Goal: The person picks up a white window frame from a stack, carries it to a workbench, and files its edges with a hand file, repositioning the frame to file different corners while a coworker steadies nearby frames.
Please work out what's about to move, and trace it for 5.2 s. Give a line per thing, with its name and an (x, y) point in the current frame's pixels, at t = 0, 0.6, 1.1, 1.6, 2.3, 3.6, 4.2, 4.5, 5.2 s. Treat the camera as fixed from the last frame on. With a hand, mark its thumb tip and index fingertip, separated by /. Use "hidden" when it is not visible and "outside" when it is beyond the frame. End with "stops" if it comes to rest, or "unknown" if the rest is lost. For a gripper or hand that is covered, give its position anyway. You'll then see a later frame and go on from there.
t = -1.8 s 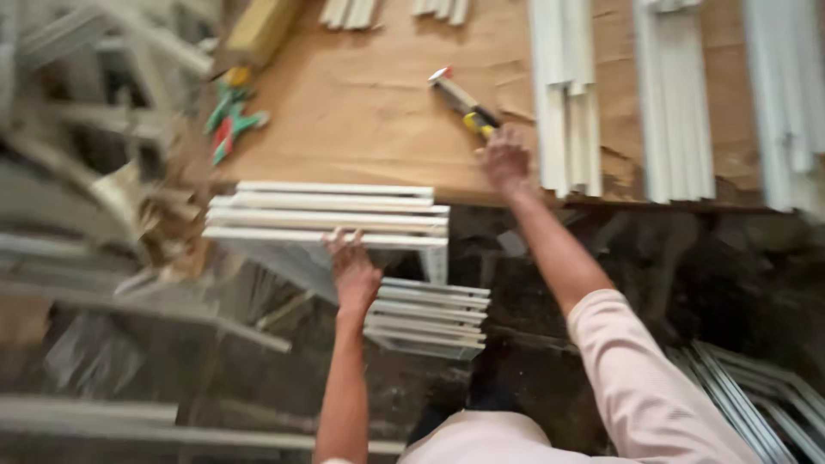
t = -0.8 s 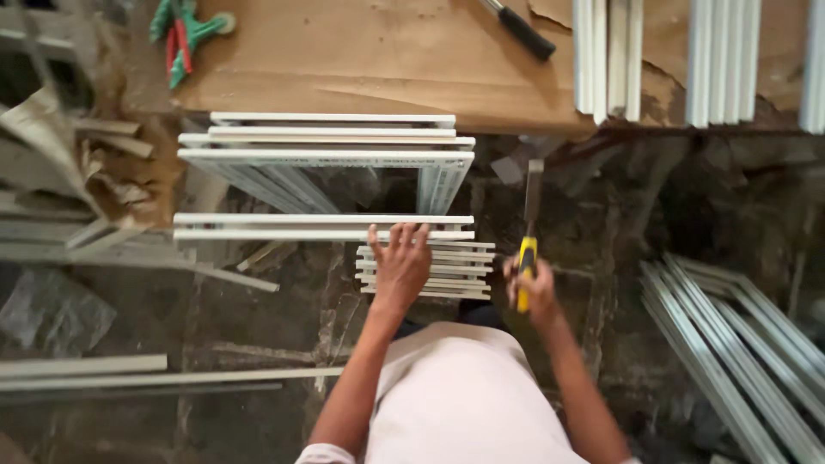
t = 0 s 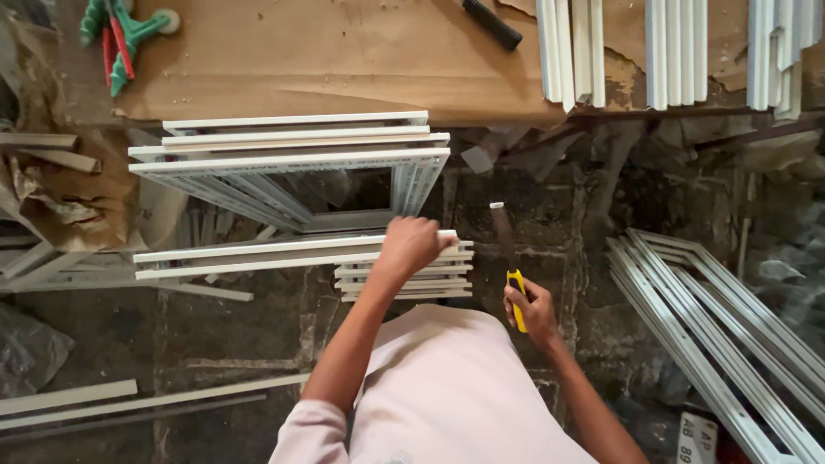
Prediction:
yellow-and-black handled chisel-like file: (512, 268) (503, 261) (492, 236) (490, 244) (544, 319) (530, 332) (527, 336) stops
white window frame: (303, 251) (303, 247) (294, 231) (305, 249) (309, 293) (307, 293) (302, 295) (302, 296) (310, 294)
left hand: (458, 240)/(430, 241) (437, 233)/(429, 226) (440, 214)/(437, 208) (437, 241)/(428, 241) (431, 328)/(422, 319) (365, 329)/(319, 351) (366, 331)/(319, 352) (368, 334)/(323, 356) (369, 334)/(324, 357)
right hand: (507, 288)/(505, 294) (494, 274)/(491, 286) (485, 256)/(484, 264) (506, 276)/(500, 261) (584, 319)/(561, 313) (571, 335)/(548, 331) (572, 343)/(551, 334) (562, 349)/(545, 336) (564, 348)/(543, 339)

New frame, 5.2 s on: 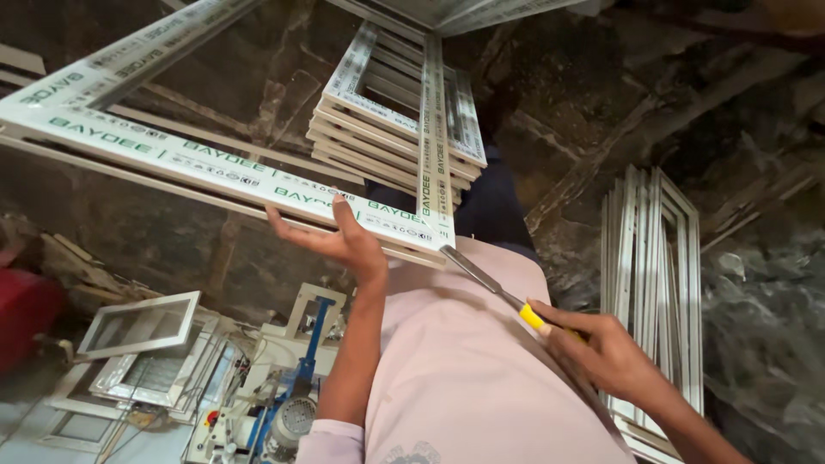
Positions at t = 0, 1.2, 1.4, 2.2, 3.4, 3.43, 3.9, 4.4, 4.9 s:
yellow-and-black handled chisel-like file: (516, 303) (498, 287) (491, 264) (527, 260) (521, 260) (522, 260) (518, 262) (502, 276) (508, 264)
white window frame: (273, 107) (271, 106) (285, 104) (279, 92) (290, 89) (290, 89) (288, 89) (285, 88) (267, 89)
left hand: (338, 201)/(270, 203) (338, 200)/(265, 203) (350, 204)/(277, 207) (428, 231)/(427, 225) (422, 220)/(418, 219) (422, 220)/(418, 219) (419, 220)/(415, 217) (398, 172)/(384, 169) (374, 191)/(371, 183)
right hand: (546, 328)/(528, 300) (522, 309)/(502, 283) (519, 289)/(501, 264) (551, 291)/(542, 261) (545, 292)/(535, 264) (545, 291)/(535, 264) (542, 294)/(533, 265) (536, 303)/(519, 275) (533, 287)/(522, 264)

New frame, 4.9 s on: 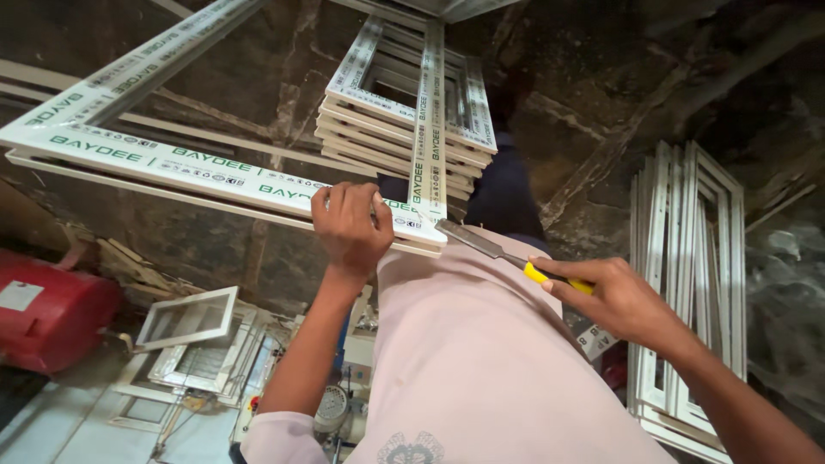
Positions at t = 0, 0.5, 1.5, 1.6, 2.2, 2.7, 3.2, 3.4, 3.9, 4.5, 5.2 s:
yellow-and-black handled chisel-like file: (518, 262) (516, 265) (474, 198) (492, 186) (593, 167) (594, 167) (519, 171) (462, 196) (255, 243) (131, 225) outside
white window frame: (271, 98) (268, 101) (278, 100) (275, 99) outside outside outside outside outside outside hidden
left hand: (376, 194)/(372, 187) (376, 197)/(374, 188) (395, 194)/(387, 181) (411, 196)/(398, 182) (500, 64)/(485, 24) (497, 63)/outside (531, 62)/outside (470, 125)/(466, 80) (152, 251)/(168, 222) (97, 264)/(90, 251) outside
right hand: (544, 286)/(534, 261) (541, 290)/(531, 262) (493, 217)/(481, 194) (507, 209)/(496, 183) (598, 191)/(600, 156) (595, 184)/(597, 152) (512, 177)/(502, 183) (444, 182)/(442, 193) (293, 259)/(287, 235) (150, 213)/(130, 196) outside

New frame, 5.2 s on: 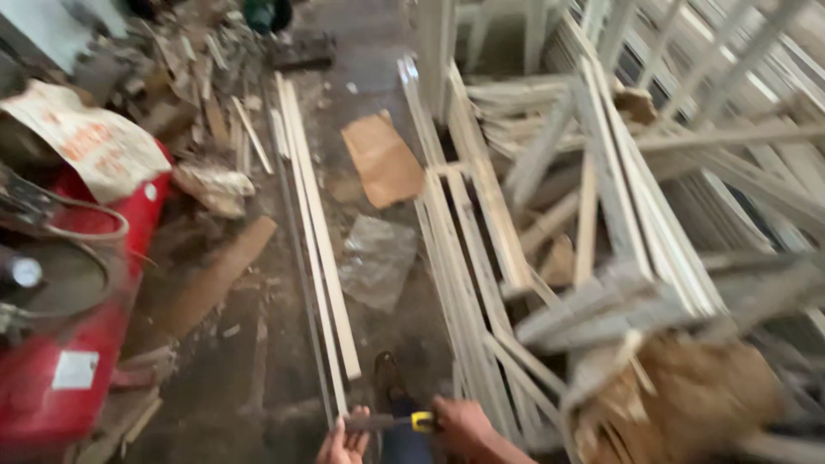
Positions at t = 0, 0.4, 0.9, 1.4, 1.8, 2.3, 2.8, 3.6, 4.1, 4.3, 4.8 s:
yellow-and-black handled chisel-like file: (402, 420) (370, 273) (368, 155) (335, 47) outside outside outside outside outside outside outside
left hand: (339, 408)/(351, 401) (316, 246)/(324, 245) (322, 132)/(328, 135) (300, 54)/(307, 55) outside outside outside outside outside outside outside
right hand: (435, 432)/(441, 415) (388, 274)/(394, 267) (373, 156)/(378, 153) (352, 49)/(353, 46) outside outside outside outside outside outside outside

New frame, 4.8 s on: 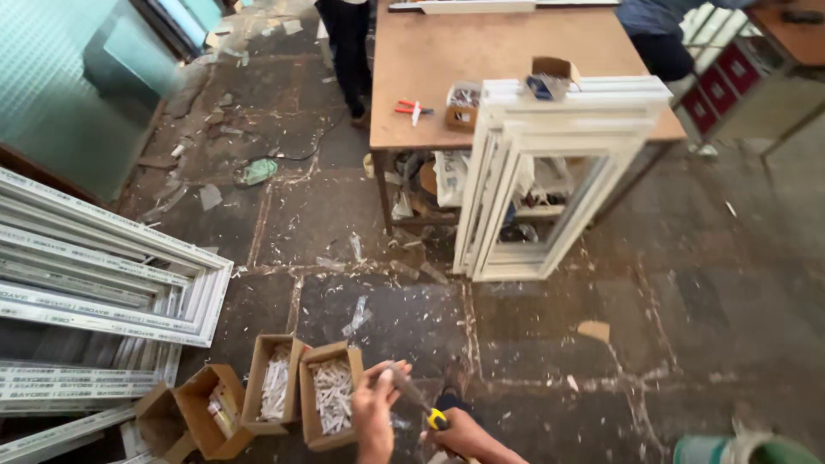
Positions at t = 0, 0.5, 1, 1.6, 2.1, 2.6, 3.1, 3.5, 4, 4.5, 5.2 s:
yellow-and-black handled chisel-like file: (427, 409) (361, 269) (291, 188) (295, 153) (323, 95) (346, 45) (383, 70) (403, 65) (406, 51) (402, 21) (403, 27)
small cardboard box of screws with white flap: (464, 104) (464, 104) (464, 104) (477, 85) (544, 57) (520, 30) stops
small white plastic strips: (416, 113) (416, 113) (416, 113) (416, 113) (416, 113) (411, 115) (411, 97) (410, 56) (421, 35) outside (426, 1)
left hand: (384, 373)/(389, 364) (332, 262)/(342, 259) (329, 167)/(326, 177) (304, 153)/(300, 161) (323, 93)/(319, 100) (369, 52)/(365, 58) (396, 78)/(390, 82) (421, 71)/(412, 77) (430, 47)/(426, 58) (425, 15)/(421, 25) (422, 22)/(435, 25)
right hand: (425, 436)/(434, 440) (376, 287)/(385, 282) (402, 145)/(421, 130) (467, 116)/(481, 110) (524, 108)/(550, 105) (404, 136)/(417, 138) (412, 109)/(405, 117) (412, 82)/(414, 85) (416, 56)/(412, 62) (421, 15)/(426, 20) (418, 31)/(432, 38)

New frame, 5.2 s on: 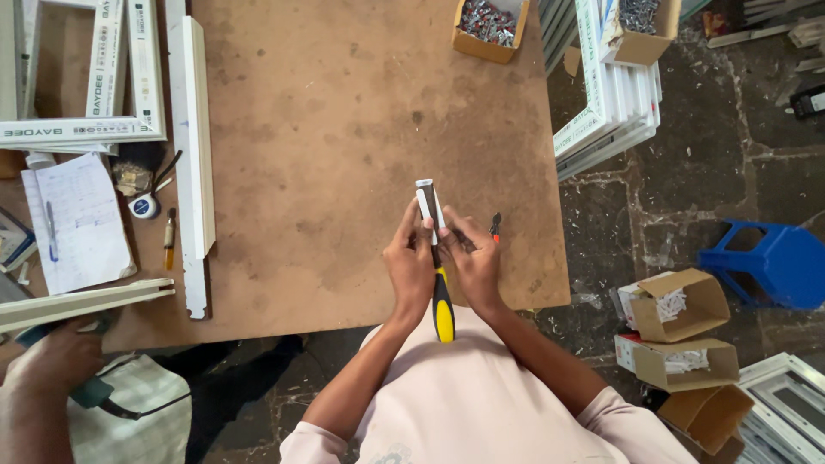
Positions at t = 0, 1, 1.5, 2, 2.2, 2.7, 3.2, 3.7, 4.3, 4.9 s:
yellow-and-black handled chisel-like file: (436, 262) (438, 262) (437, 263) (437, 262) (438, 259) (441, 255) (444, 252) (446, 251) (443, 254) (451, 253)
small white plastic strips: (431, 213) (432, 215) (430, 217) (431, 216) (431, 211) (437, 206) (441, 198) (442, 199) (441, 203) (462, 195)
left hand: (429, 223)/(417, 200) (433, 225)/(419, 199) (429, 227)/(413, 199) (432, 228)/(414, 198) (432, 224)/(414, 194) (435, 222)/(423, 192) (439, 218)/(426, 189) (442, 217)/(427, 189) (441, 216)/(438, 211) (458, 210)/(455, 212)
right hand: (444, 232)/(449, 205) (446, 236)/(443, 219) (443, 238)/(441, 219) (444, 236)/(443, 217) (444, 234)/(442, 213) (443, 230)/(447, 205) (448, 223)/(450, 201) (450, 221)/(451, 201) (455, 212)/(450, 204) (456, 190)/(460, 198)

